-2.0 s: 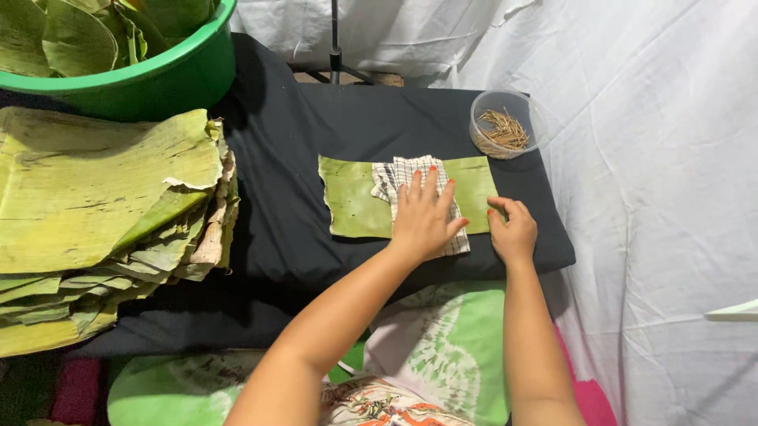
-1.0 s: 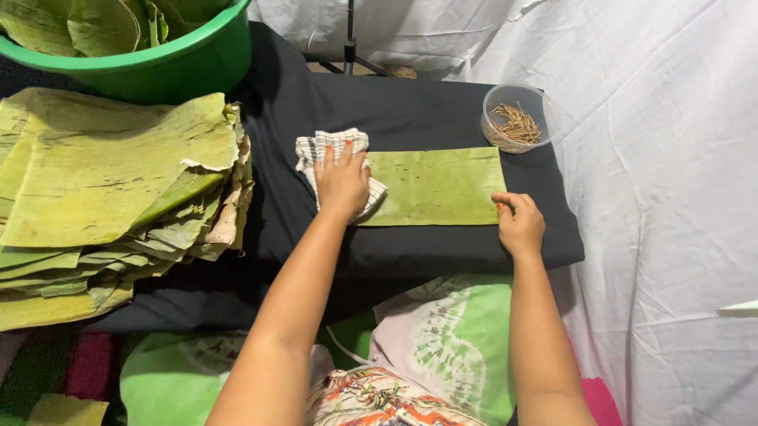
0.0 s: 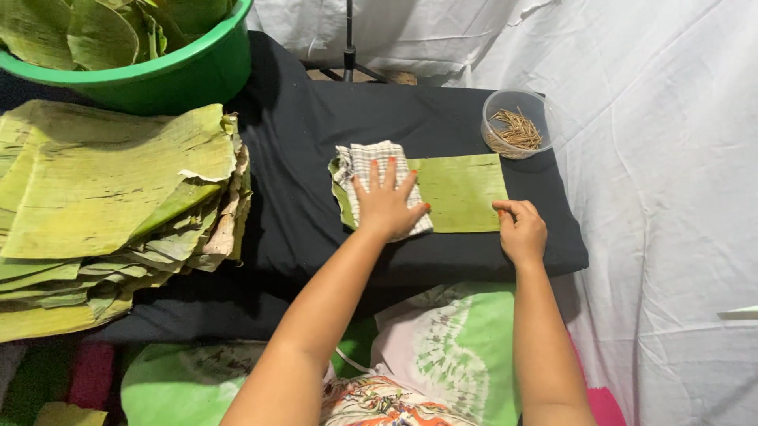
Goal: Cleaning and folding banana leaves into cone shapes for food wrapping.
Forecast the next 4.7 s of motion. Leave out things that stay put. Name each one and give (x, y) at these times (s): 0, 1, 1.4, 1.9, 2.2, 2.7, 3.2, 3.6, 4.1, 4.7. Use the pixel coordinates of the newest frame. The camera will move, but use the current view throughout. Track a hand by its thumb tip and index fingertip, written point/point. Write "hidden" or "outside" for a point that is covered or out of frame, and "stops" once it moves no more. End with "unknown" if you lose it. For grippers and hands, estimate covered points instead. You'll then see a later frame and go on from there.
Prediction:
white checkered cloth: (381, 188) (431, 198) (376, 185) (356, 170) (426, 203) (378, 187) (350, 187) (349, 183) (313, 174) (296, 179)
left hand: (427, 207)/(413, 172) (468, 214)/(459, 182) (418, 201)/(405, 167) (378, 165)/(375, 156) (470, 219)/(461, 181) (423, 206)/(410, 171) (388, 200)/(379, 169) (385, 194)/(379, 166) (338, 179)/(333, 153) (337, 202)/(321, 166)
right hand: (502, 210)/(496, 203) (502, 210)/(495, 203) (505, 210)/(498, 204) (504, 212)/(497, 205) (505, 210)/(498, 204) (508, 210)/(501, 203) (510, 212)/(503, 204) (511, 214)/(505, 207) (516, 213)/(510, 205) (519, 214)/(512, 207)

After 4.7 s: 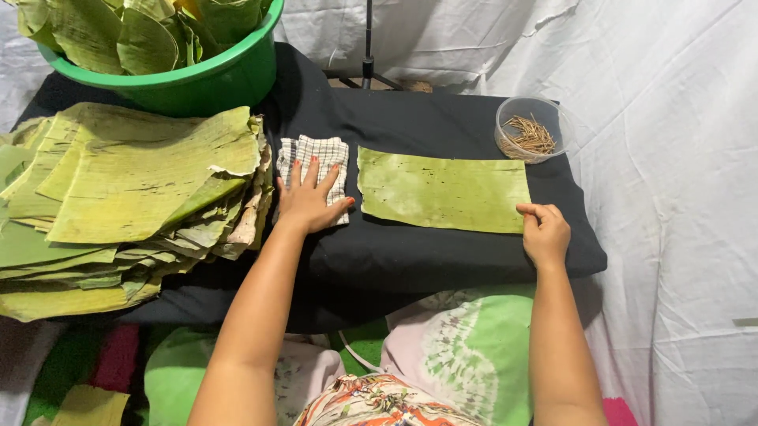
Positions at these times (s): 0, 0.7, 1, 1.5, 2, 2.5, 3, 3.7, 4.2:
white checkered cloth: (313, 179) (309, 180) (309, 180) (309, 180) (309, 180) (309, 180) (309, 180) (313, 178) (322, 124)
left hand: (351, 201)/(336, 167) (357, 215)/(363, 208) (356, 211)/(361, 205) (349, 195)/(354, 188) (352, 155)/(353, 154) (362, 148)/(361, 150) (360, 151)/(356, 154) (341, 224)/(329, 188) (314, 138)/(316, 130)
right hand: (529, 212)/(522, 205) (546, 234)/(529, 214) (530, 228)/(529, 216) (555, 216)/(550, 207) (568, 181)/(567, 174) (530, 172)/(531, 165) (515, 192)/(516, 180) stops

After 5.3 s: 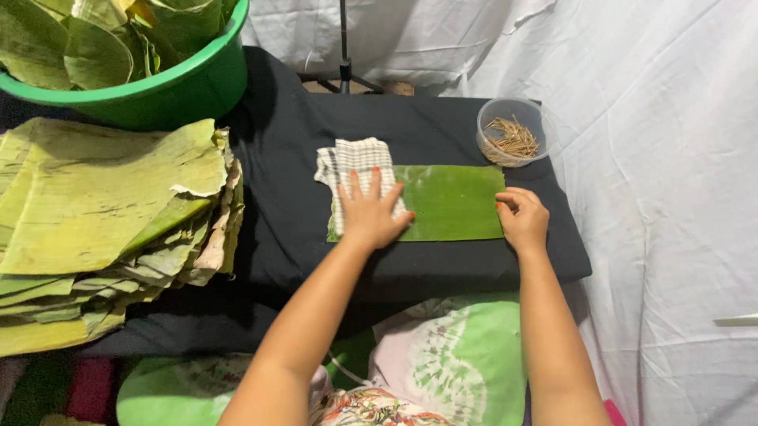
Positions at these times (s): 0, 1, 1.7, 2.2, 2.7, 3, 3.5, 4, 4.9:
white checkered cloth: (364, 186) (398, 190) (334, 173) (392, 190) (414, 190) (382, 187) (347, 170) (429, 201) (356, 185)
left hand: (412, 218)/(399, 185) (456, 226)/(451, 191) (347, 183)/(359, 156) (437, 220)/(420, 185) (452, 214)/(446, 186) (422, 208)/(413, 178) (354, 176)/(350, 165) (467, 238)/(467, 207) (377, 200)/(376, 172)

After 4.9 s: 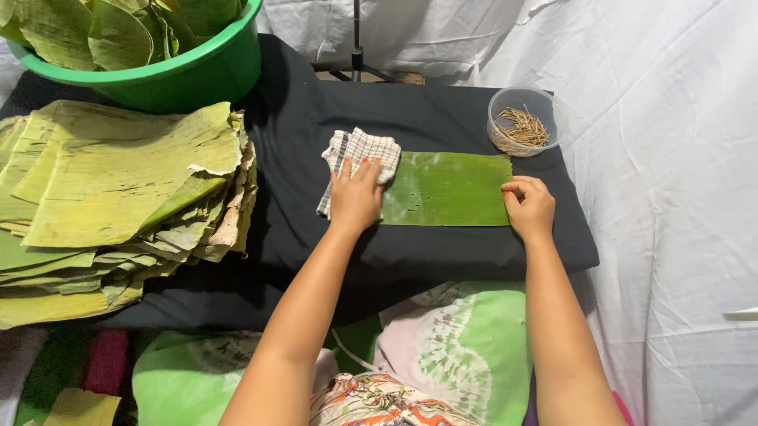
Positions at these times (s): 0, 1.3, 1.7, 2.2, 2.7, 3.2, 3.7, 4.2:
white checkered cloth: (359, 172) (406, 183) (455, 180) (493, 188) (396, 192) (480, 181) (470, 166) (432, 189)
left hand: (380, 187)/(378, 159) (357, 194)/(352, 169) stops
right hand: (507, 190)/(506, 185) (367, 194)/(383, 164) (426, 190)/(438, 153) (492, 188)/(491, 173) (375, 214)/(376, 182) (464, 197)/(467, 171) (483, 183)/(482, 162) (406, 198)/(410, 173)

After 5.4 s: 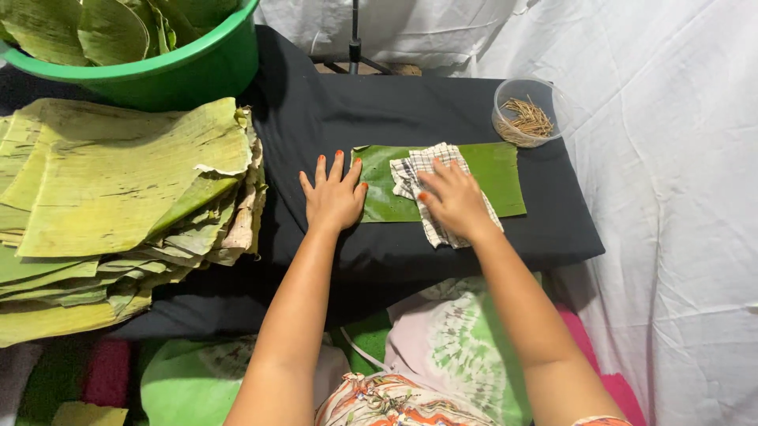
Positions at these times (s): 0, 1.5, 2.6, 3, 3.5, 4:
white checkered cloth: (443, 194) (426, 196) (565, 189) (569, 201) stops
left hand: (363, 185)/(357, 160) (365, 186)/(358, 161) (363, 186)/(356, 160) (364, 184)/(356, 157) (343, 229)/(345, 208) (341, 212)/(340, 210)
right hand: (422, 194)/(422, 170) (398, 204)/(396, 175) (556, 183)/(557, 166) (533, 200)/(524, 187) (524, 220)/(517, 201) (524, 209)/(521, 198)

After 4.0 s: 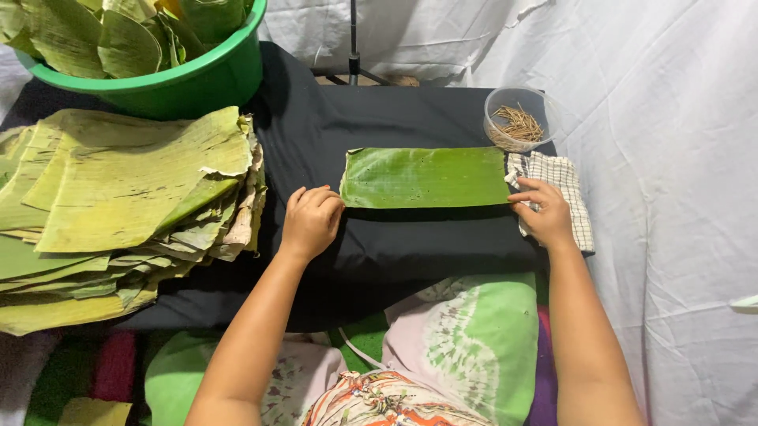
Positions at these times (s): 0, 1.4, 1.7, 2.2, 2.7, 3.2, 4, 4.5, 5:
rectangular banana leaf piece: (425, 178) (415, 182) (415, 177) (416, 175) (408, 171) (418, 168) (435, 165) (438, 172) (437, 166)
left hand: (340, 208)/(339, 207) (328, 137)/(324, 137) (336, 157)/(311, 125) (340, 170)/(321, 144) (353, 167)/(330, 167) (387, 167)/(360, 152) (394, 184)/(416, 141) (399, 185)/(417, 148) (433, 229)/(456, 210)
right hand: (515, 206)/(512, 196) (491, 155)/(492, 154) (491, 155)/(492, 155) (498, 155)/(496, 153) (465, 173)/(465, 168) (464, 173)/(463, 169) (465, 171)/(464, 164) (449, 164)/(450, 138) (460, 154)/(447, 147)

